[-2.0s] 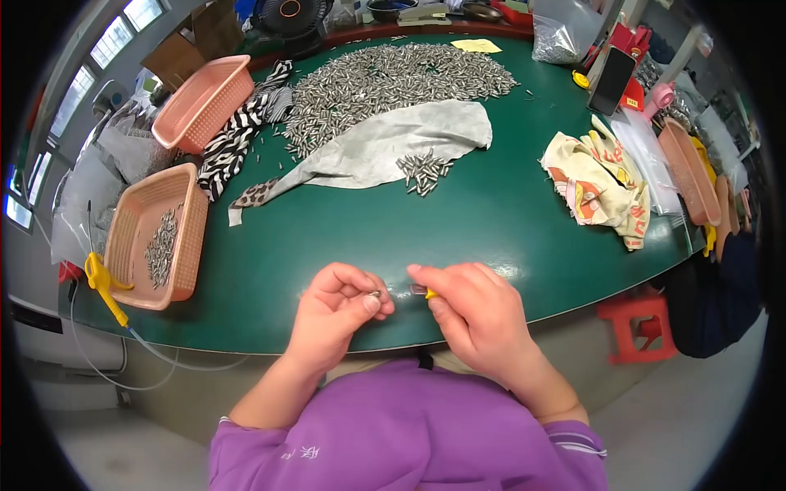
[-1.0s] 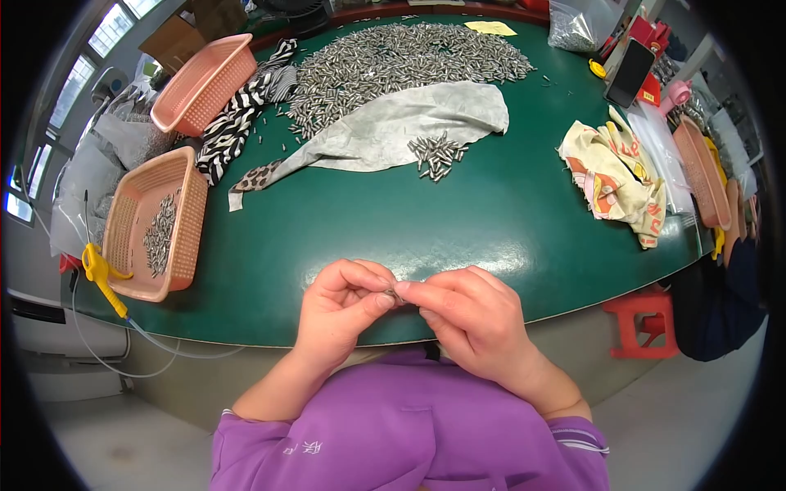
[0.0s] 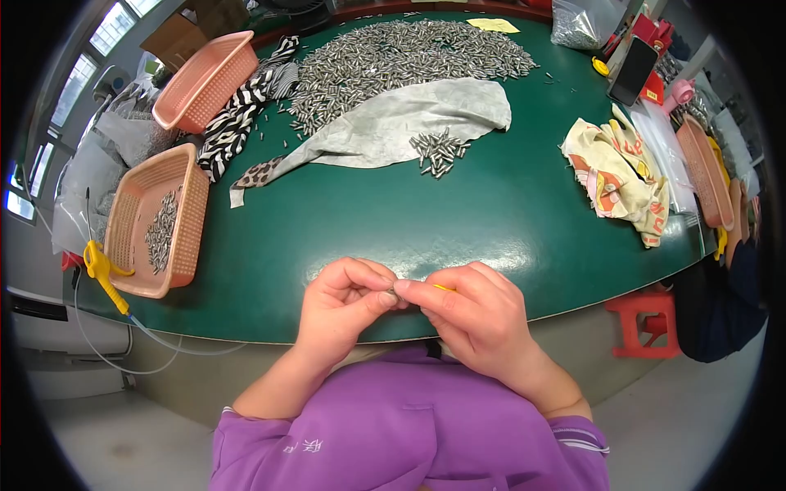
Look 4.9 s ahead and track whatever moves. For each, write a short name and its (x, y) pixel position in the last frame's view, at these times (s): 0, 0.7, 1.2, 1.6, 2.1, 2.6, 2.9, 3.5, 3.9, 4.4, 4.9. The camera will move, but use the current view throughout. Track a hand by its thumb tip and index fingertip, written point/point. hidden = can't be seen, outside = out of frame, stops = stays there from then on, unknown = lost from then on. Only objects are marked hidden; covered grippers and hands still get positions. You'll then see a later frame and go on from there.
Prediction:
yellow utility knife: (447, 290) hidden hidden (452, 290) (456, 287) (460, 284) (462, 283) (457, 285) (454, 286) stops
right hand: (424, 310)/(403, 285) (423, 307)/(405, 285) (428, 303)/(408, 280) (430, 310)/(404, 285) (432, 304)/(410, 280) (427, 309)/(404, 284) (435, 296)/(413, 269) (428, 306)/(405, 282) (434, 301)/(403, 279) (429, 307)/(406, 283) (429, 303)/(409, 278)

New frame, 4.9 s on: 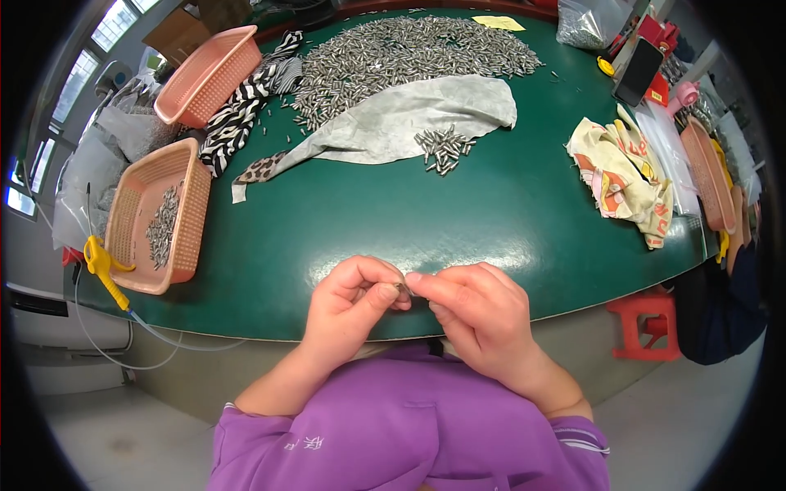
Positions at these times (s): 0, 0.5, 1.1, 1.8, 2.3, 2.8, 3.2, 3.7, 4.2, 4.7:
yellow utility knife: (456, 287) (455, 289) (465, 283) (475, 278) (463, 281) (478, 277) (475, 279) (477, 272) (429, 303) hidden
small metal pin: hidden hidden hidden hidden hidden hidden hidden (368, 154) (381, 287) (388, 293)
left hand: (390, 288)/(394, 283) (389, 289)/(395, 283) (387, 288)/(394, 282) (387, 291)/(389, 286) (147, 219)/(139, 202) (395, 147)/(402, 138) (407, 146)/(409, 138) (362, 159)/(361, 146) (375, 290)/(380, 282) (377, 294)/(385, 287)
right hand: (434, 302)/(414, 276) (433, 304)/(405, 278) (431, 305)/(408, 280) (450, 275)/(458, 259) (439, 277)/(451, 260) (457, 267)/(458, 244) (453, 273)/(454, 243) (452, 274)/(456, 242) (432, 307)/(415, 286) (422, 307)/(402, 287)

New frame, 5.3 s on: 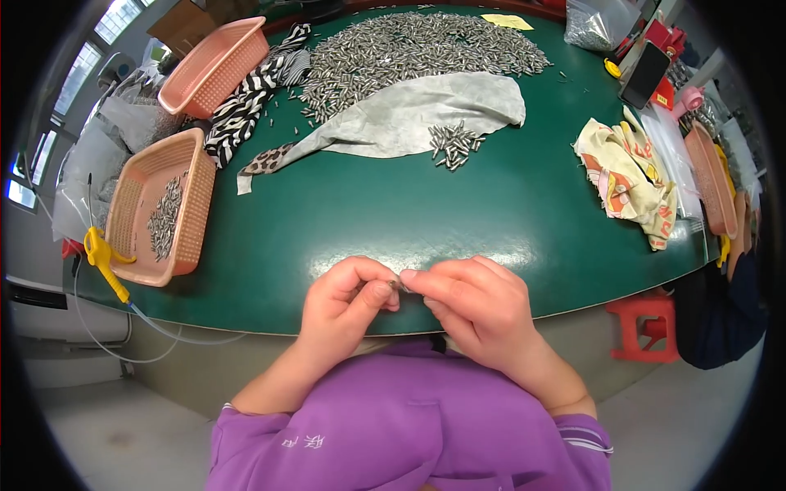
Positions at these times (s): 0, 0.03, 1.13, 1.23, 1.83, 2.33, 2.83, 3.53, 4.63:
yellow utility knife: hidden hidden hidden hidden (453, 283) hidden hidden (455, 275) (481, 280)
left hand: (386, 285)/(393, 284) (385, 285)/(392, 283) (381, 283)/(391, 293) (381, 283)/(390, 293) (382, 283)/(392, 300) (382, 283)/(392, 298) (380, 283)/(391, 300) (386, 287)/(394, 303) (253, 240)/(251, 237)
right hand: (435, 295)/(412, 275) (434, 297)/(410, 276) (427, 304)/(402, 280) (427, 304)/(401, 280) (435, 295)/(403, 278) (427, 307)/(400, 283) (432, 299)/(410, 274) (431, 298)/(401, 271) (460, 272)/(470, 267)

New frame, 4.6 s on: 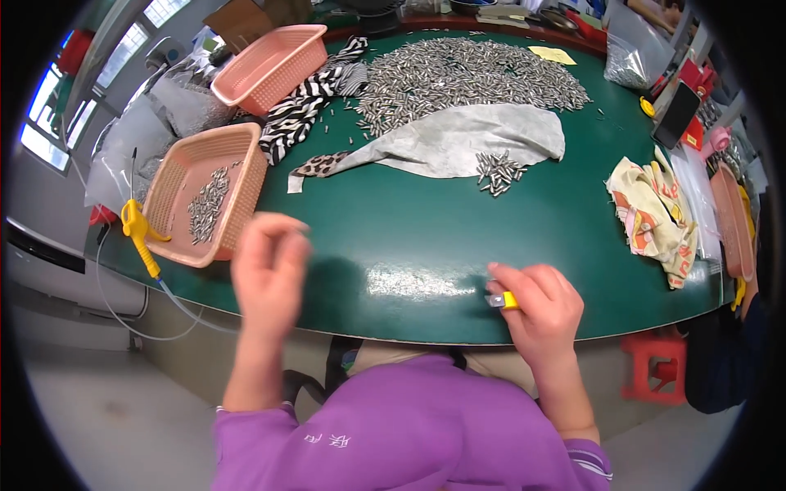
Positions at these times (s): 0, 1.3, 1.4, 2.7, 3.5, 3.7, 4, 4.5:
yellow utility knife: (511, 300) (509, 296) (510, 295) hidden hidden hidden (496, 297) (495, 299)
small metal pin: hidden hidden (421, 154) (440, 301) stops
left hand: (300, 238)/(299, 234) (436, 144)/(433, 135) (418, 159)/(415, 146) (431, 300)/(437, 295) stops
right hand: (492, 291)/(502, 286) (477, 302)/(478, 288) (479, 301)/(479, 287) (468, 319)/(455, 293) (469, 315)/(453, 291) (465, 319)/(451, 295) (472, 314)/(451, 287) (465, 317)/(451, 292)

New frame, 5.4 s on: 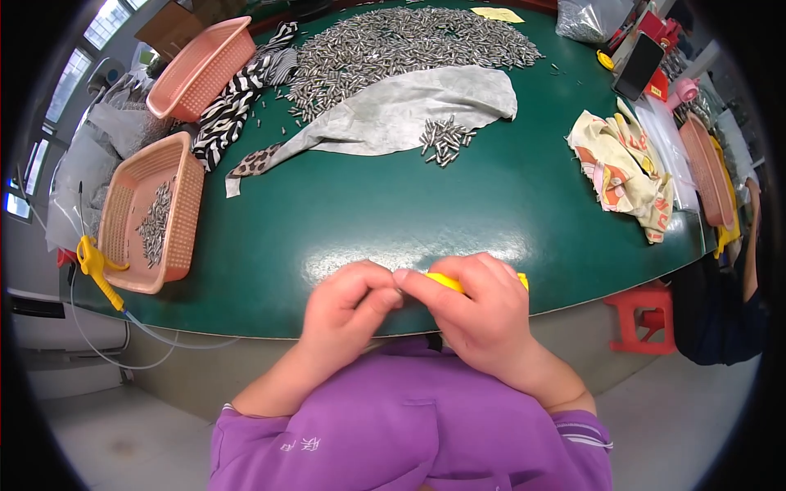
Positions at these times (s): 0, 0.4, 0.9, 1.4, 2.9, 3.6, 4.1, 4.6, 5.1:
yellow utility knife: (454, 284) hidden hidden hidden (462, 275) (446, 336) (484, 278) (458, 280) (457, 280)
left hand: (395, 291)/(396, 289) (386, 285)/(396, 293) (387, 284)/(394, 297) (385, 286)/(391, 298) (390, 291)/(398, 298) (386, 292)/(392, 288) (152, 216)/(147, 214) (393, 152)/(400, 141) (408, 144)/(408, 134)
right hand: (429, 299)/(405, 275) (438, 293)/(415, 272) (426, 309)/(401, 283) (432, 303)/(406, 280) (434, 295)/(410, 269) (425, 316)/(418, 305) (456, 273)/(465, 257) (451, 278)/(444, 263) (451, 281)/(442, 264)

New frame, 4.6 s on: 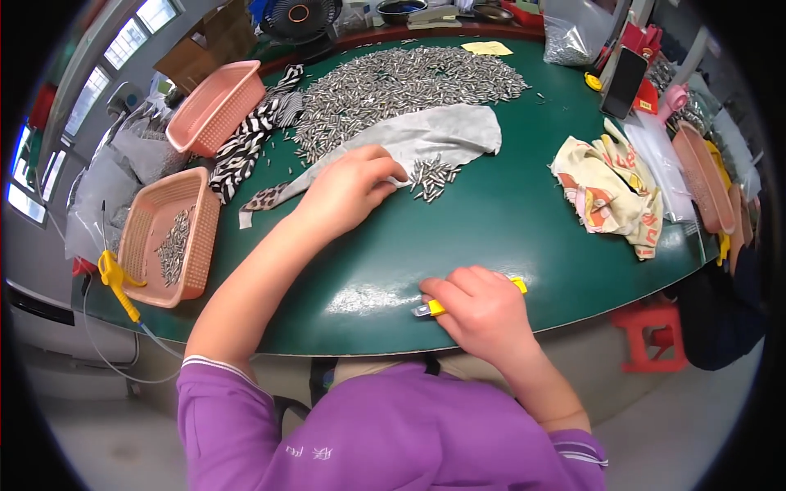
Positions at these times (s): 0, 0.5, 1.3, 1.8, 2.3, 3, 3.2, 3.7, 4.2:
yellow utility knife: (445, 304) (443, 304) (412, 315) (422, 312) (432, 309) (432, 307) (436, 298) (433, 302) (430, 306)
left hand: (387, 189)/(393, 179) (401, 182)/(400, 172) (361, 308)/(358, 293) (368, 313)/(357, 300) (373, 316)/(365, 306) (374, 316)/(367, 307) (369, 311)/(371, 306) (363, 306)/(370, 303) (367, 305)/(373, 303)
right hand: (439, 303)/(431, 289) (439, 306)/(428, 290) (415, 321)/(395, 294) (404, 321)/(383, 298) (417, 320)/(385, 302) (417, 317)/(387, 298) (417, 312)/(390, 289) (410, 323)/(383, 297) (420, 322)/(381, 302)

